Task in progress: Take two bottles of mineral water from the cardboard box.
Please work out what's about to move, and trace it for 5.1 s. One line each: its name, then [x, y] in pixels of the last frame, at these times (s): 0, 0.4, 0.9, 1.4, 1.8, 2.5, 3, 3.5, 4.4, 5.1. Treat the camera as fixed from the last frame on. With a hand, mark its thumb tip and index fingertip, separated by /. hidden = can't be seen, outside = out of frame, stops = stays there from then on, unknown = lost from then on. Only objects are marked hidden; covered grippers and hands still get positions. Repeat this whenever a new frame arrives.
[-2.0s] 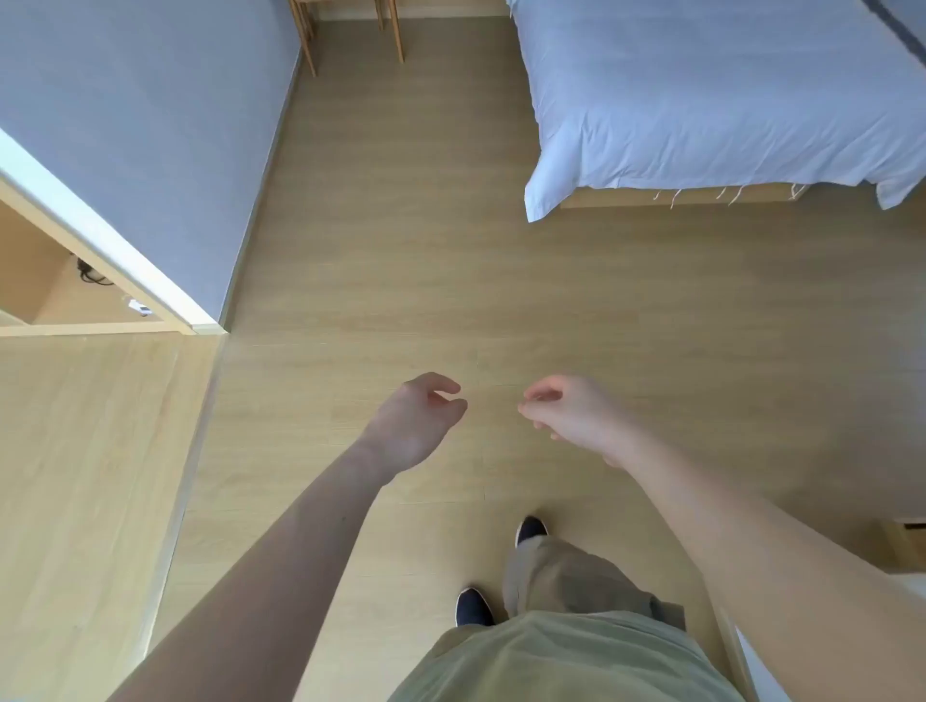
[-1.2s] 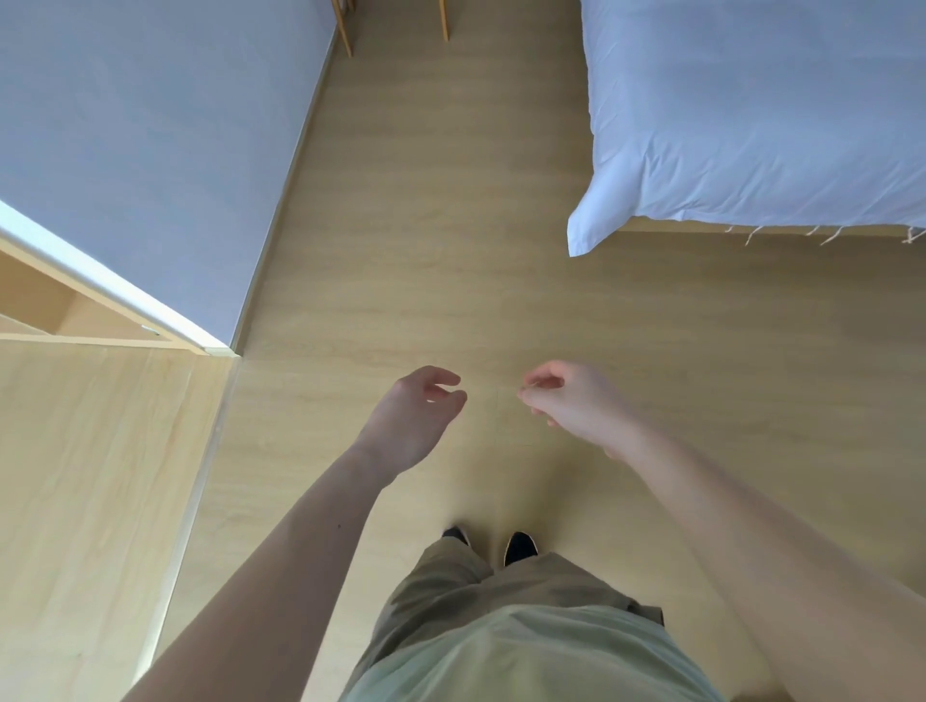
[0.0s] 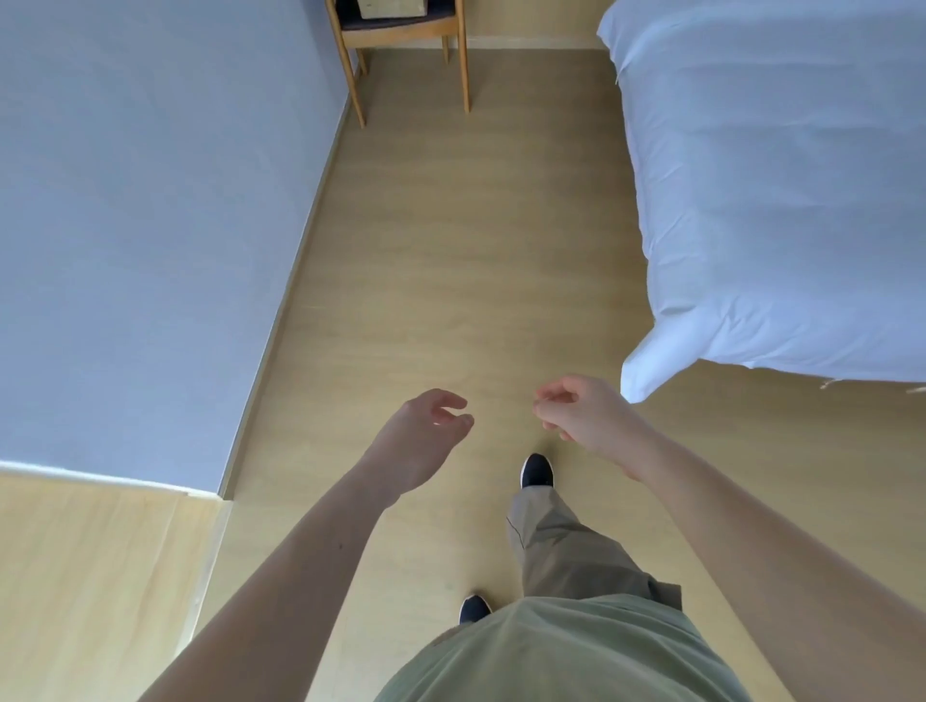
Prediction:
left hand: [468, 411]/[467, 402] [494, 246]/[489, 246] [479, 147]/[477, 151] [439, 48]/[439, 58] outside outside outside outside outside outside
right hand: [534, 403]/[533, 397] [547, 232]/[541, 233] [519, 151]/[519, 154] [472, 51]/[472, 55] outside outside outside outside outside outside

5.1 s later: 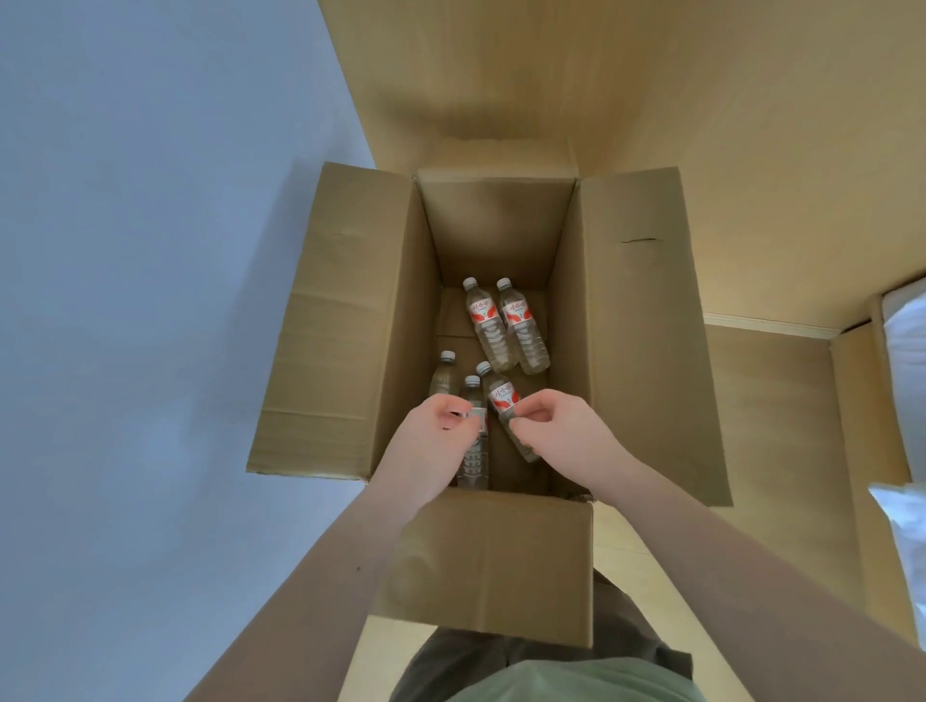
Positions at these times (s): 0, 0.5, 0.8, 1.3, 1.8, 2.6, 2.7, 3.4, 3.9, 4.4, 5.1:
green-labeled water bottle: [441, 388] [441, 388] [441, 388] [441, 388] [443, 393] [449, 398] [449, 398] [452, 398] [455, 385] [462, 377] [449, 382]
left hand: [474, 410]/[475, 403] [472, 364]/[470, 358] [468, 361]/[463, 356] [465, 379]/[459, 378] [467, 387]/[436, 386] [459, 394]/[434, 390] [462, 392]/[436, 392] [464, 388]/[442, 388] [472, 364]/[451, 365] [472, 343]/[462, 346] [480, 364]/[470, 355]
right hand: [510, 416]/[510, 407] [496, 376]/[500, 369] [491, 374]/[495, 368] [470, 377]/[476, 375] [476, 385]/[477, 385] [480, 383]/[481, 386] [481, 382]/[482, 385] [483, 374]/[486, 378] [492, 359]/[492, 364] [491, 337]/[490, 343] [495, 345]/[485, 353]

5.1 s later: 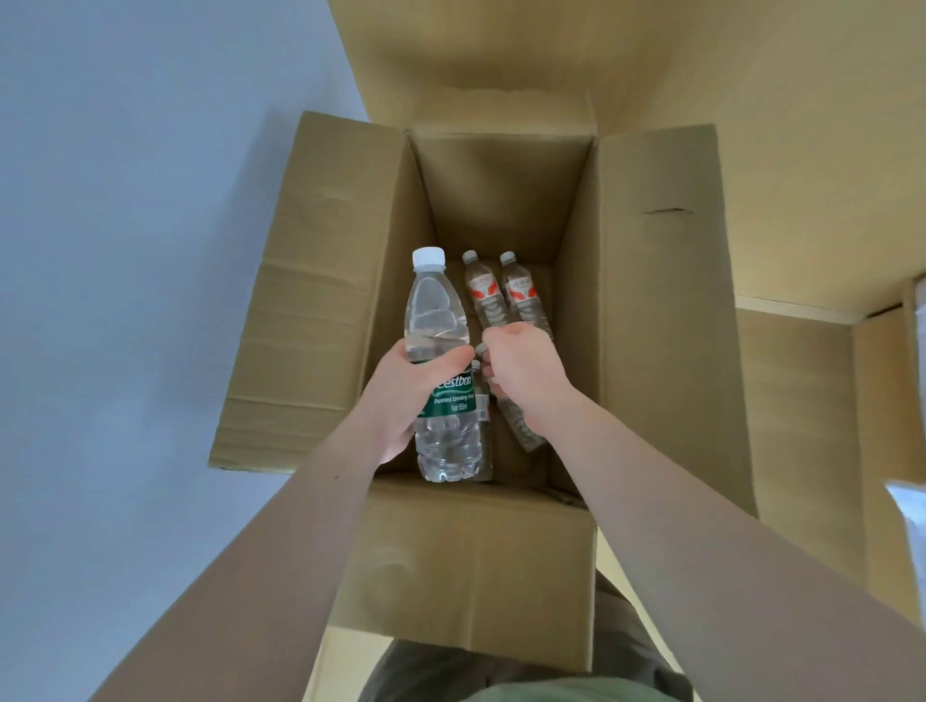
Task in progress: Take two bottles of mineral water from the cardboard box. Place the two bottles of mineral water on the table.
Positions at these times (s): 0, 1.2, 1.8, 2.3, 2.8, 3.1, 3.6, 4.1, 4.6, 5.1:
green-labeled water bottle: [441, 369] [267, 598] outside outside outside outside outside hidden hidden hidden
left hand: [474, 353]/[464, 341] [296, 569]/[283, 535] outside outside outside outside outside unknown
right hand: [492, 331]/[481, 340] [334, 493]/[319, 506] outside outside outside outside outside unknown

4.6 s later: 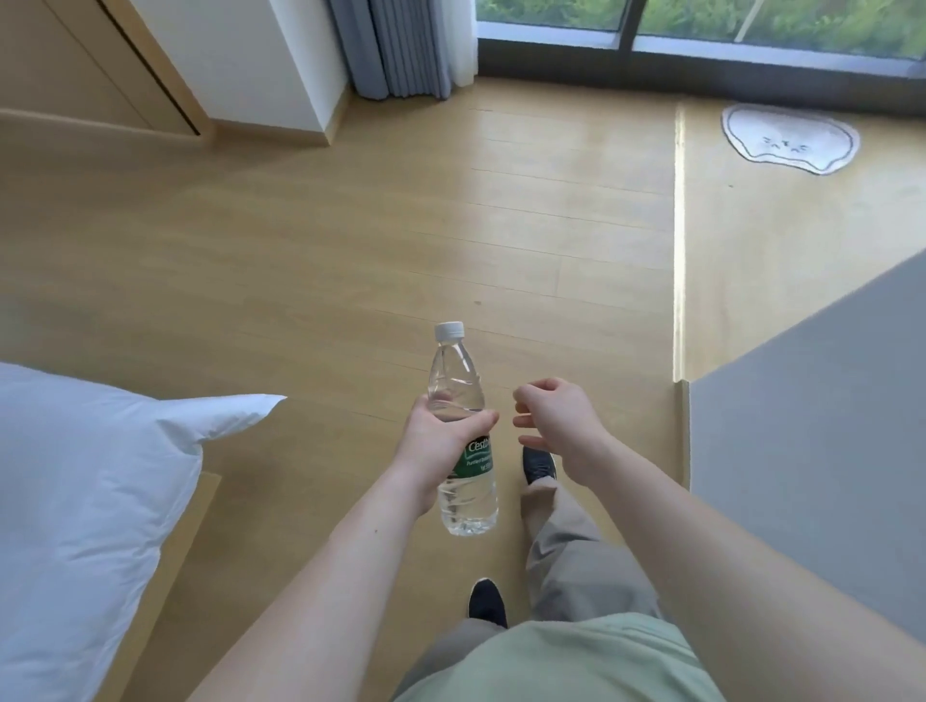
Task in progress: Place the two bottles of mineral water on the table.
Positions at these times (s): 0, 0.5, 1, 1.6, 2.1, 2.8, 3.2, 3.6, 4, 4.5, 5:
green-labeled water bottle: [462, 433] [423, 285] [353, 231] [214, 171] [140, 131] [64, 86] outside outside outside outside outside
left hand: [497, 415]/[461, 399] [447, 256]/[414, 267] [370, 201]/[348, 221] [223, 138]/[215, 163] [144, 99]/[146, 131] [68, 57]/[66, 88] outside outside outside outside outside
right hand: [521, 393]/[520, 392] [459, 241]/[456, 249] [387, 192]/[387, 200] [250, 141]/[254, 151] [174, 104]/[179, 115] [110, 65]/[115, 77] [13, 58]/[21, 70] outside outside outside outside

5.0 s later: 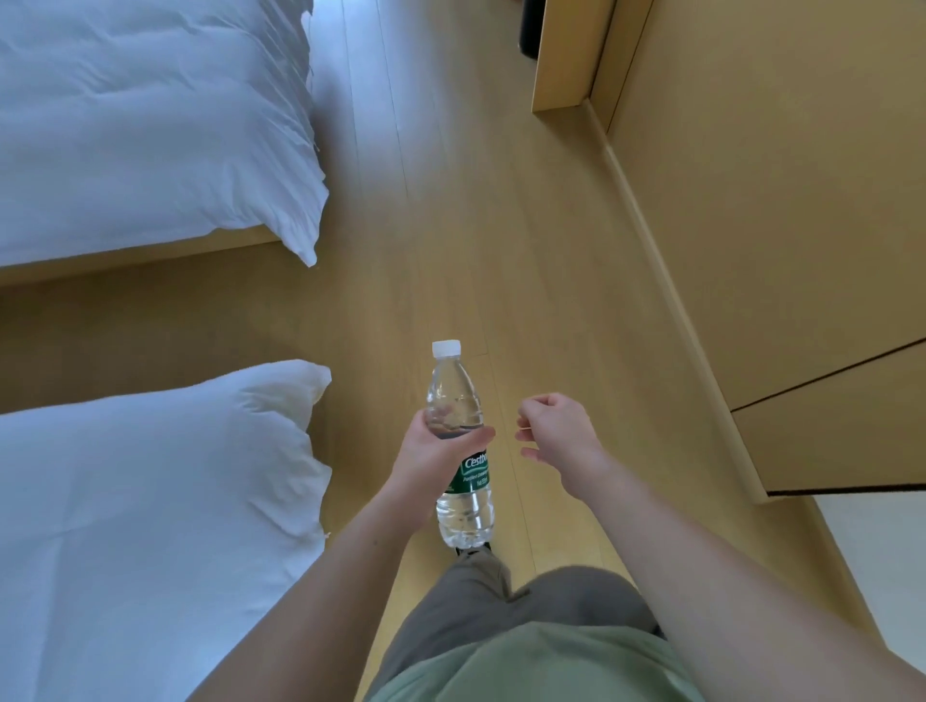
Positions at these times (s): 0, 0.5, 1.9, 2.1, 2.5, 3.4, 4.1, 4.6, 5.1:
green-labeled water bottle: [459, 447] [407, 307] [384, 21] outside outside outside outside outside outside
left hand: [496, 436]/[464, 416] [437, 293]/[414, 289] [404, 5]/[390, 24] outside outside outside outside outside outside
right hand: [526, 408]/[521, 410] [477, 287]/[471, 289] [433, 24]/[431, 29] outside/[428, 4] outside outside outside outside outside

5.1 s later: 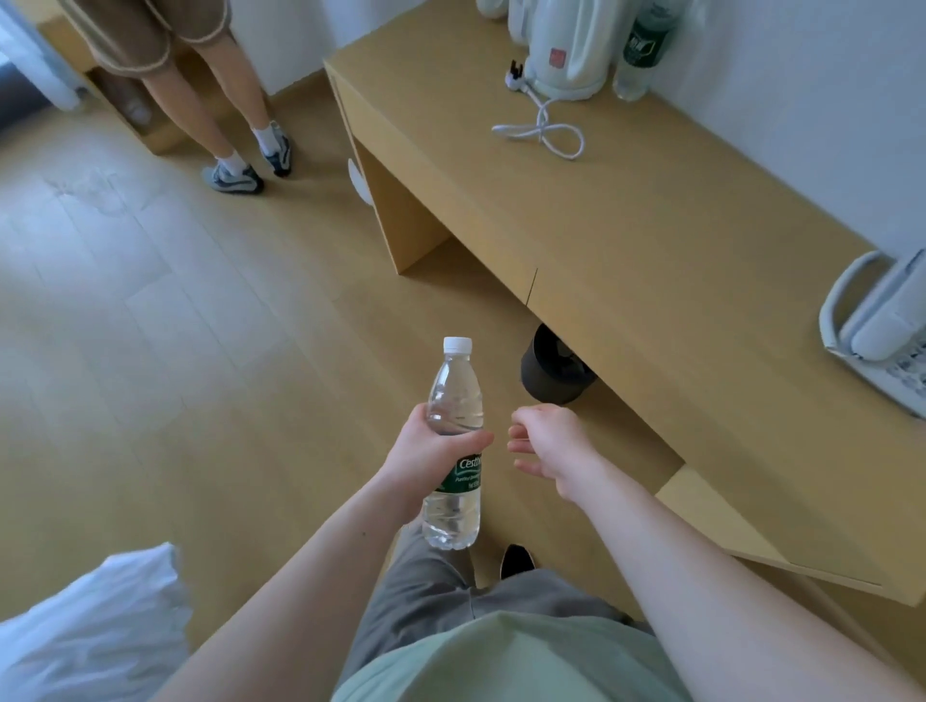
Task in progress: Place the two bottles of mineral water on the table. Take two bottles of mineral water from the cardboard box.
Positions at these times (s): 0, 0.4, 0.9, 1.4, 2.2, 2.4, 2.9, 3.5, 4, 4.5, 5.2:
green-labeled water bottle: [454, 446] [414, 324] [457, 236] [527, 133] [559, 96] [553, 106] [550, 110] [550, 110] [550, 110] hidden hidden
left hand: [493, 440]/[462, 414] [446, 319]/[432, 303] [488, 233]/[475, 224] [560, 132]/[542, 120] [572, 112]/[571, 87] [559, 129]/[565, 91] [535, 142]/[526, 117] [570, 199]/[563, 208] [656, 377]/[646, 378] [751, 647]/[734, 637] outside
right hand: [519, 415]/[514, 417] [473, 325]/[465, 327] [516, 251]/[509, 252] [577, 172]/[570, 173] [596, 140]/[593, 143] [592, 143]/[590, 147] [579, 163]/[579, 167] [598, 249]/[591, 238] [652, 442]/[644, 437] outside outside

